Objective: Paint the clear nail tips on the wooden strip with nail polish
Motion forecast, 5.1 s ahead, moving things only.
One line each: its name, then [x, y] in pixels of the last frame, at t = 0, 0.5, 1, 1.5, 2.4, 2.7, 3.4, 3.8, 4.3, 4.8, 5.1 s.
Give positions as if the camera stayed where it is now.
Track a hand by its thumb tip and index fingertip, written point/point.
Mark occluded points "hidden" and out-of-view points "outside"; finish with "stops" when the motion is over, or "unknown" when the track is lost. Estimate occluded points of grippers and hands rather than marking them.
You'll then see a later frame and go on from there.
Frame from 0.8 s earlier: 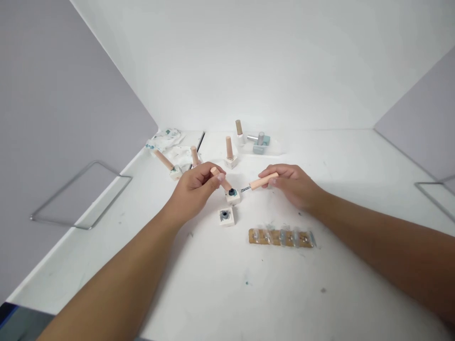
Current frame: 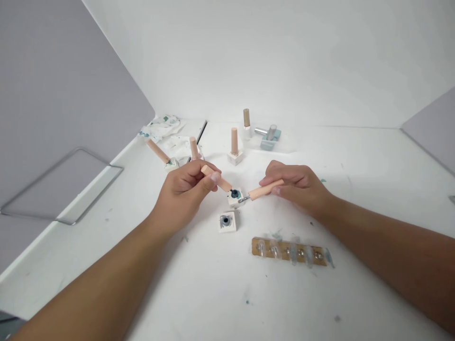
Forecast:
left hand: [217, 172]/[219, 181] [205, 169]/[214, 173] [209, 176]/[218, 178] [216, 179]/[224, 181] [213, 170]/[221, 176] [212, 170]/[221, 177] [211, 169]/[221, 177] [211, 169]/[222, 177] stops
right hand: [270, 188]/[262, 185] [275, 186]/[268, 183] [279, 187]/[272, 183] [279, 188]/[271, 184] [278, 189]/[273, 183] [277, 189]/[272, 183] [275, 189]/[273, 183] [276, 187]/[274, 184] stops

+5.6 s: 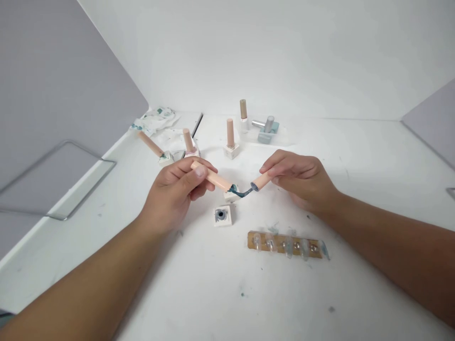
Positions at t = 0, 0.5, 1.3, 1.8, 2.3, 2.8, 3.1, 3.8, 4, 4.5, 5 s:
peach cap brush with grey-blue polish: [262, 181] [272, 180] [254, 196] [237, 200] [241, 198] [241, 198] [242, 197] [251, 197] [251, 198] [272, 176] [278, 167]
peach cap brush with teal polish: [214, 177] [208, 175] [191, 163] [167, 160] [166, 160] [167, 161] [167, 160] [174, 163] [188, 169] [204, 172] [213, 173]
left hand: [207, 166]/[216, 174] [205, 170]/[209, 175] [190, 157]/[198, 167] [160, 155]/[174, 160] [163, 155]/[178, 161] [162, 156]/[177, 160] [162, 156]/[179, 160] [169, 159]/[184, 162] [187, 170]/[198, 169] [202, 169]/[213, 175] [210, 170]/[218, 178]
right hand: [271, 178]/[270, 177] [283, 178]/[280, 174] [269, 194]/[254, 203] [252, 206]/[247, 216] [252, 204]/[260, 215] [251, 201]/[264, 212] [253, 201]/[267, 213] [262, 201]/[272, 213] [262, 199]/[273, 214] [283, 180]/[275, 185] [282, 165]/[277, 159]

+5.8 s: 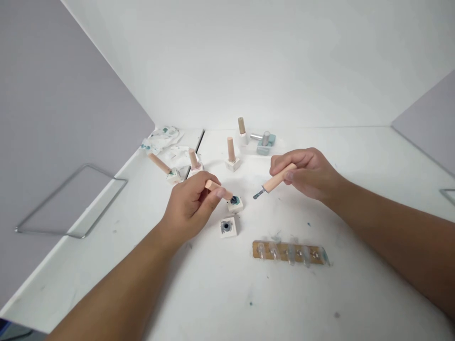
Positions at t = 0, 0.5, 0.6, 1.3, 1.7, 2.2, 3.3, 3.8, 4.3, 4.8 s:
peach cap brush with grey-blue polish: [277, 179] [278, 180] [278, 180] [279, 181] [312, 230] [303, 232] [298, 232] [297, 232] stops
peach cap brush with teal polish: [220, 191] [222, 190] [223, 190] [232, 190] [237, 193] stops
left hand: [221, 188]/[225, 194] [224, 188]/[225, 194] [224, 188]/[226, 193] [238, 194]/[229, 197] [199, 178]/[205, 170] [202, 178]/[205, 169] [203, 181]/[205, 170] [203, 181]/[205, 170] [199, 183]/[205, 190] unknown
right hand: [279, 177]/[275, 175] [281, 177]/[277, 175] [281, 177]/[277, 176] [281, 177]/[277, 177] [318, 227]/[308, 227] [313, 229]/[303, 235] [308, 232]/[301, 239] [303, 228]/[299, 233] [302, 224]/[300, 230] [294, 221]/[297, 234]

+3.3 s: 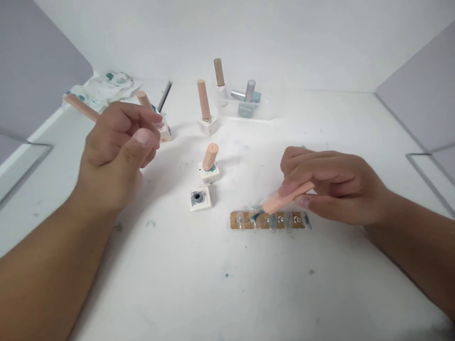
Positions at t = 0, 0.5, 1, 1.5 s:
left hand: [154, 133]/[162, 123] [154, 133]/[162, 123] [148, 137]/[164, 153] unknown
right hand: [295, 197]/[288, 204] [289, 193]/[284, 199] [288, 189]/[285, 196] [280, 186]/[280, 201]

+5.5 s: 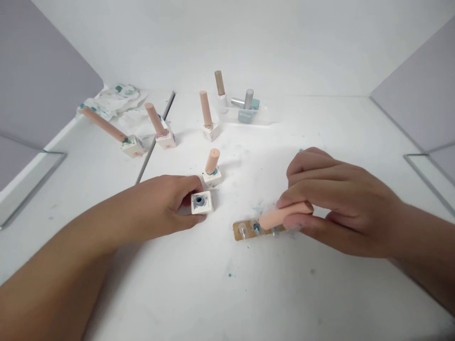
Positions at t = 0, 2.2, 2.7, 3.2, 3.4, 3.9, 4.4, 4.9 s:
peach cap brush with grey-blue polish: [283, 215] [293, 201] [297, 186] [312, 202] [305, 204] [272, 213] [276, 204] [291, 197]
square white bottle of grey-blue polish: [201, 202] [201, 205] [194, 203] [199, 221] [208, 223] [225, 225] [229, 225] [221, 229]
left hand: [201, 215]/[196, 207] [202, 215]/[201, 202] [201, 212]/[198, 202] [213, 228]/[213, 216] [215, 231]/[217, 216] [222, 231]/[229, 211] [227, 231]/[235, 211] [221, 231]/[231, 209]
right hand: [280, 220]/[292, 223] [300, 200]/[296, 205] [308, 179]/[293, 179] [335, 206]/[324, 188] [319, 207]/[307, 192] [284, 219]/[273, 213] [284, 204]/[275, 200] [301, 196]/[289, 193]

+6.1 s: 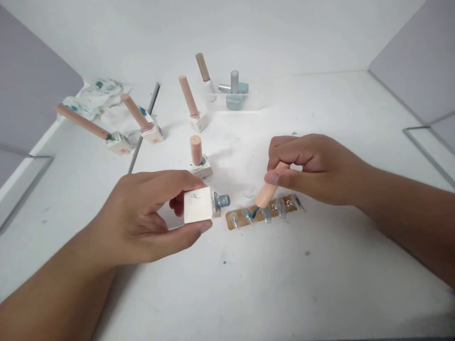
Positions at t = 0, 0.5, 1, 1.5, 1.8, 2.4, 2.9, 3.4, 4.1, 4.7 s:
peach cap brush with grey-blue polish: [269, 189] [268, 195] [272, 194] [272, 189] [271, 187] [272, 196] [282, 200] [285, 209] [287, 216] [286, 202]
square white bottle of grey-blue polish: [202, 204] [201, 204] [202, 203] [200, 202] [200, 200] [197, 197] stops
left hand: [206, 216]/[205, 193] [205, 217]/[205, 191] [204, 217]/[207, 190] [203, 216]/[206, 189] [201, 214]/[205, 188] [197, 213]/[201, 186] stops
right hand: [260, 178]/[287, 189] [261, 183]/[291, 195] [260, 181]/[291, 193] [263, 179]/[293, 190] [264, 177]/[292, 188] [267, 189]/[289, 197] [278, 200]/[297, 200] [285, 216]/[295, 208] [283, 222]/[294, 215] [282, 210]/[292, 205]

